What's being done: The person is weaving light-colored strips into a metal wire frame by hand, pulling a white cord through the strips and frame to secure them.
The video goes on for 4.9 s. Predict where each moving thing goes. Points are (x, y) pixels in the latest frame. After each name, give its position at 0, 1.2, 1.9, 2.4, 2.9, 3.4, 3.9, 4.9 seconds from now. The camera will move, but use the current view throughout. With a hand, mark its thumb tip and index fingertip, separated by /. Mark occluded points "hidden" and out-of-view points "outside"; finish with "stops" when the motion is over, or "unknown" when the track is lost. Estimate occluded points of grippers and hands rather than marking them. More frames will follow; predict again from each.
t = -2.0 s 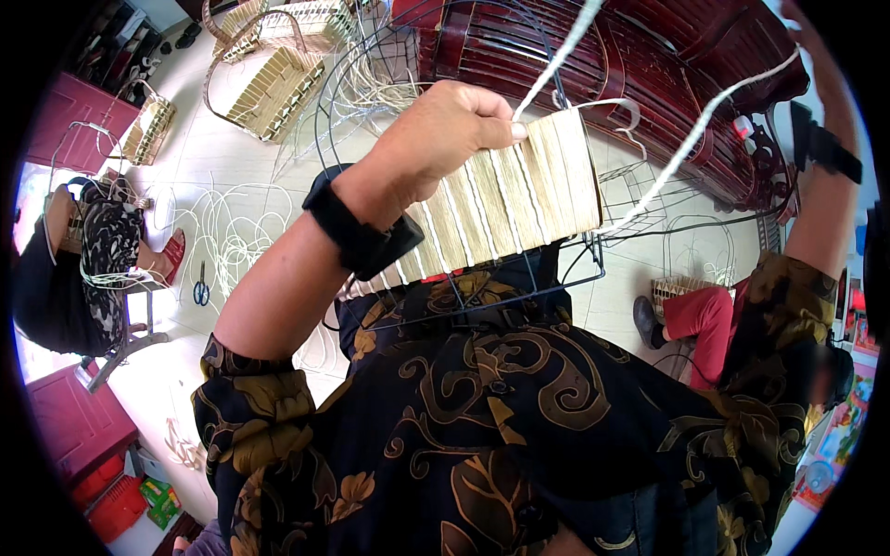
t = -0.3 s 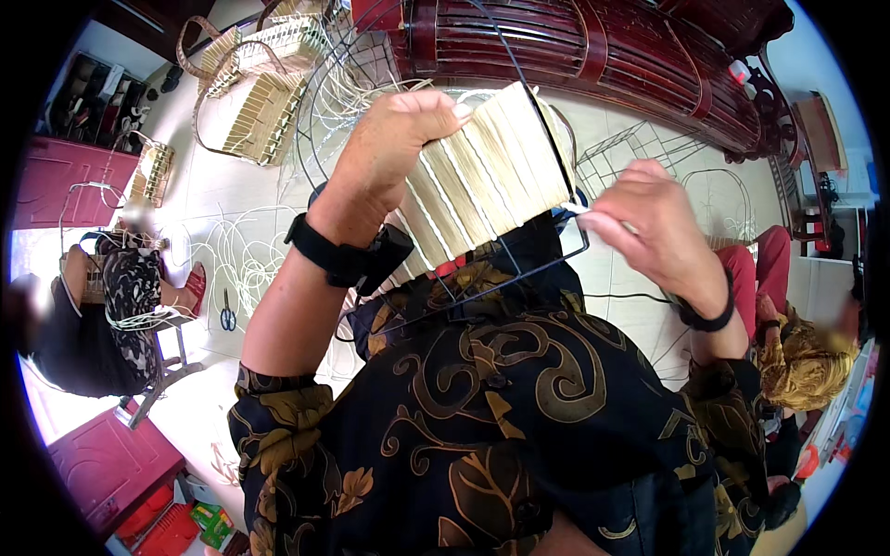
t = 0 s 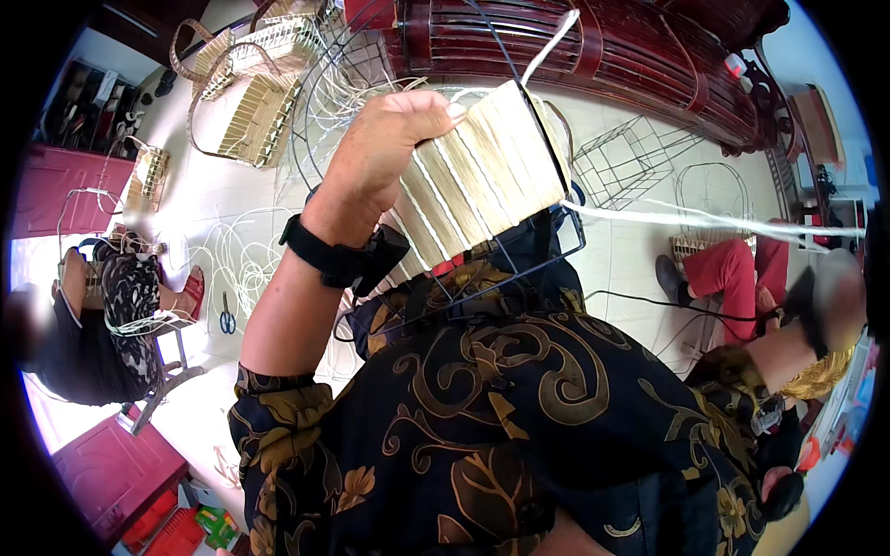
wire basket frame with woven strips: (462, 192) (447, 189) (442, 201) (445, 208) (447, 208) (446, 201) (449, 200) (442, 194)
white cord: (681, 220) (498, 162) (494, 154) (500, 155) (502, 149) (502, 141) (510, 143) (502, 141)
left hand: (453, 115)/(457, 126) (460, 109)/(473, 118) (464, 121)/(473, 133) (468, 138)/(468, 146) (474, 135)/(475, 142) (469, 117)/(474, 132) (468, 129)/(472, 140) (462, 128)/(458, 136)
right hand: (870, 253)/(869, 243) (484, 92)/(463, 72) (463, 101)/(478, 93) (469, 97)/(478, 99) (469, 92)/(477, 95) (474, 86)/(491, 87) (480, 87)/(491, 87) (468, 82)/(484, 90)

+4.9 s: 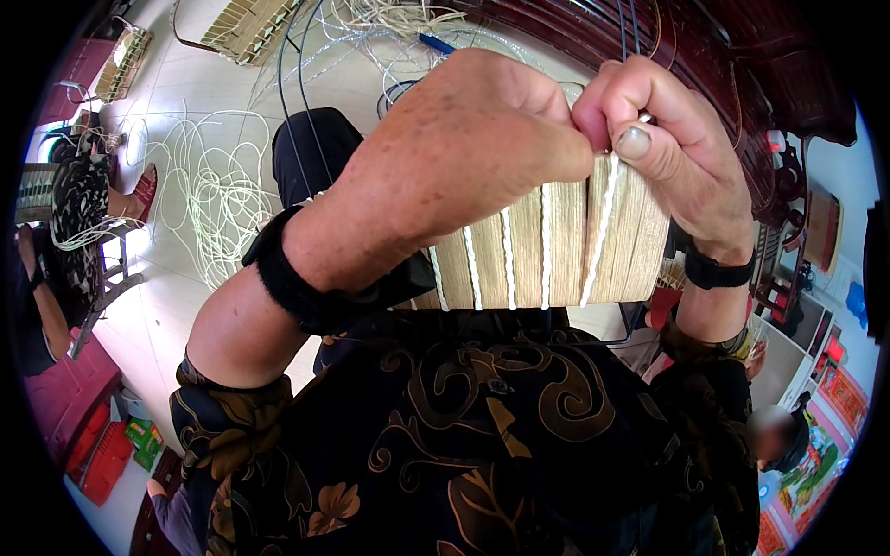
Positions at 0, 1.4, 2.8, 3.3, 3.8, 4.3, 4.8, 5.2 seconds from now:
wire basket frame with woven strips: (494, 253) (486, 241) (514, 227) (504, 220) (495, 220) (498, 216) (502, 223) (500, 206)
white cord: (604, 222) (582, 223) (560, 211) (549, 199) (553, 198) (551, 216) (579, 298) (585, 328)
left hand: (550, 160)/(537, 163) (570, 165)/(567, 164) (565, 142)/(554, 152) (560, 138)/(551, 158) (563, 135)/(557, 157) (566, 140)/(556, 150) (567, 138)/(540, 138) (558, 297)/(591, 287)
right hand: (620, 138)/(614, 136) (559, 120)/(586, 135) (653, 302)/(641, 302) (534, 258)/(559, 203) (543, 221)/(543, 184) (545, 260)/(527, 259) (574, 329)/(563, 325) (578, 350)/(566, 345)

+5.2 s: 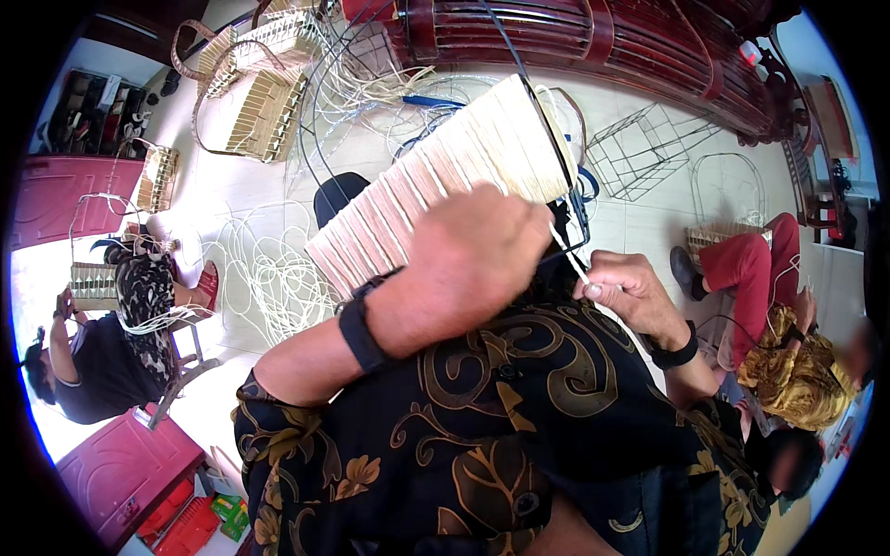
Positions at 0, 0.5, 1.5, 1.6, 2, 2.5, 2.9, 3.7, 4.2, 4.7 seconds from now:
wire basket frame with woven strips: (438, 174) (436, 185) (436, 188) (435, 191) (450, 211) (448, 208) (449, 205) (392, 214) (395, 192) (456, 202)
white cord: (572, 260) (589, 260) (576, 253) (578, 260) (565, 257) (569, 234) (577, 236) (628, 230) (690, 213) (537, 136)
left hand: (519, 230)/(536, 208) (537, 264)/(538, 262) (547, 265)/(549, 250) (550, 266)/(558, 244) (489, 146)/(480, 131) (478, 129)/(470, 136) (471, 123)/(475, 124) (514, 182)/(512, 165) (502, 145)/(495, 133) (486, 121)/(473, 122)
right hand: (585, 291)/(579, 295) (587, 242)/(594, 233) (576, 264)/(590, 254) (581, 276)/(597, 269) (591, 284)/(603, 290) (594, 251)/(602, 263) (601, 253)/(613, 256) (704, 320)/(680, 287) (804, 254)/(805, 249) (563, 199)/(577, 198)

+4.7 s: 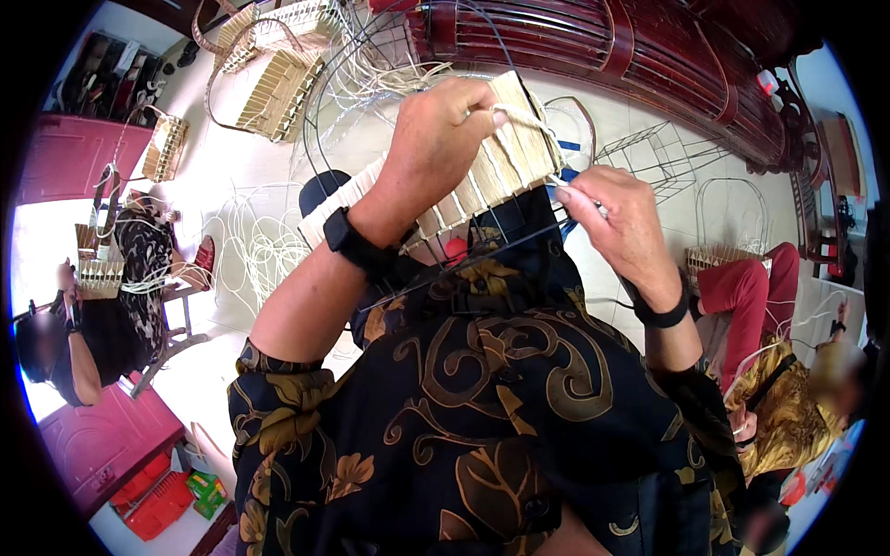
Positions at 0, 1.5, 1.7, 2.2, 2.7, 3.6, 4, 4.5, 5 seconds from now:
wire basket frame with woven strips: (459, 195) (452, 200) (451, 198) (458, 188) (457, 181) (442, 175) (421, 179) (456, 151) (452, 149)
white cord: (545, 136) (517, 139) (537, 126) (499, 121) (496, 127) (505, 127) (506, 118) (565, 60) (555, 54)
left hand: (496, 116)/(483, 117) (502, 105)/(496, 106) (503, 108)/(492, 95) (489, 122)/(479, 105) (483, 108)/(470, 119) (377, 83)/(387, 79) (202, 234)/(221, 190) (212, 519)/(114, 410) (163, 356)/(128, 285)
right hand: (566, 201)/(580, 202) (522, 165)/(532, 154) (531, 146)/(537, 144) (479, 86)/(485, 87) (465, 79)/(486, 82) (468, 78)/(484, 85) (473, 67)/(489, 77) (571, 60)/(574, 69) (562, 52)/(565, 61)

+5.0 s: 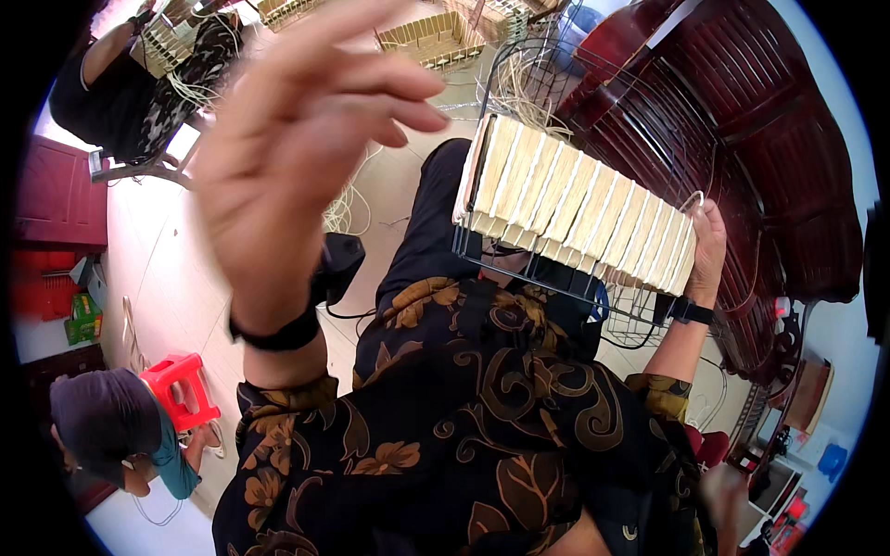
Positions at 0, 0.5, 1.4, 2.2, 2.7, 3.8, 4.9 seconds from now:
wire basket frame with woven strips: (573, 206) (613, 210) (615, 207) (597, 192) (590, 178) (595, 201) (585, 197)
white cord: (691, 203) (715, 225) (714, 221) (711, 209) (703, 201) (656, 240) (643, 229)
left hand: (349, 126)/(388, 24) (529, 268)/(535, 201) (580, 235)/(578, 179) (546, 211)/(541, 150) (524, 201)/(547, 85) (489, 121)/(475, 84) (612, 359)/(627, 272)
right hand: (696, 206)/(694, 212) (715, 231)/(704, 228) (713, 235)/(702, 229) (714, 220)/(709, 218) (711, 212)/(707, 211) (682, 197)/(680, 209) (671, 184)/(667, 189)

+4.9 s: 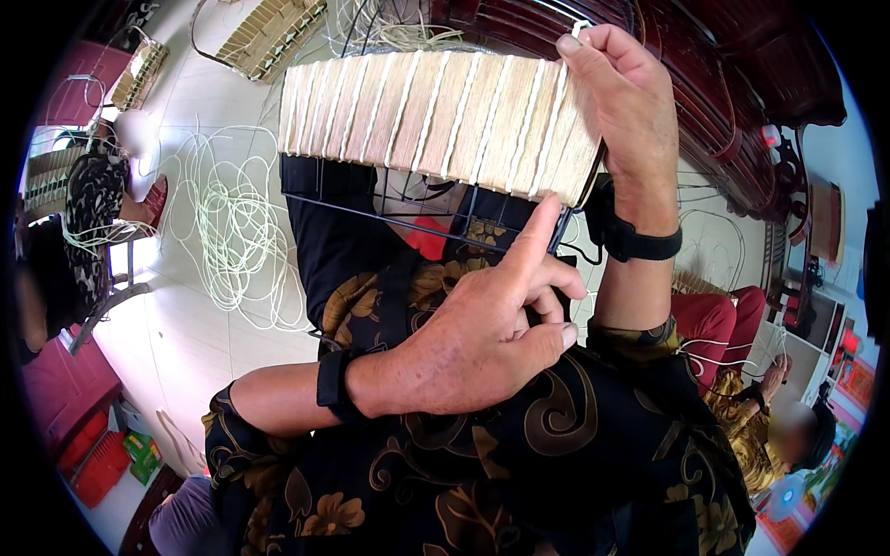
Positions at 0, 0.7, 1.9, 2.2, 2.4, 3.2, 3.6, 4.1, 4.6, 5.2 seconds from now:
wire basket frame with woven strips: (434, 122) (440, 122) (441, 112) (442, 111) (442, 116) (453, 123) (444, 126) (447, 107) (457, 84) (455, 73)
white cord: (553, 118) (556, 118) (548, 108) (548, 108) (549, 111) (526, 111) (518, 113) (512, 114) (543, 114) (535, 105)
left hand: (561, 333)/(546, 194) (567, 338)/(557, 196) (571, 323)/(547, 180) (568, 312)/(556, 183) (570, 315)/(559, 192) (539, 240)/(530, 189) (526, 202)/(505, 189) (502, 200)/(482, 181) (499, 195)/(486, 173) (491, 185)/(477, 164)
right hand: (566, 40)/(565, 49) (568, 42)/(567, 56) (561, 32)/(563, 48) (562, 31)/(562, 47) (562, 34)/(560, 47) (548, 34)/(549, 49) (550, 34)/(551, 44) (565, 48)/(567, 63) (609, 72)/(600, 88) (597, 68)/(594, 83)

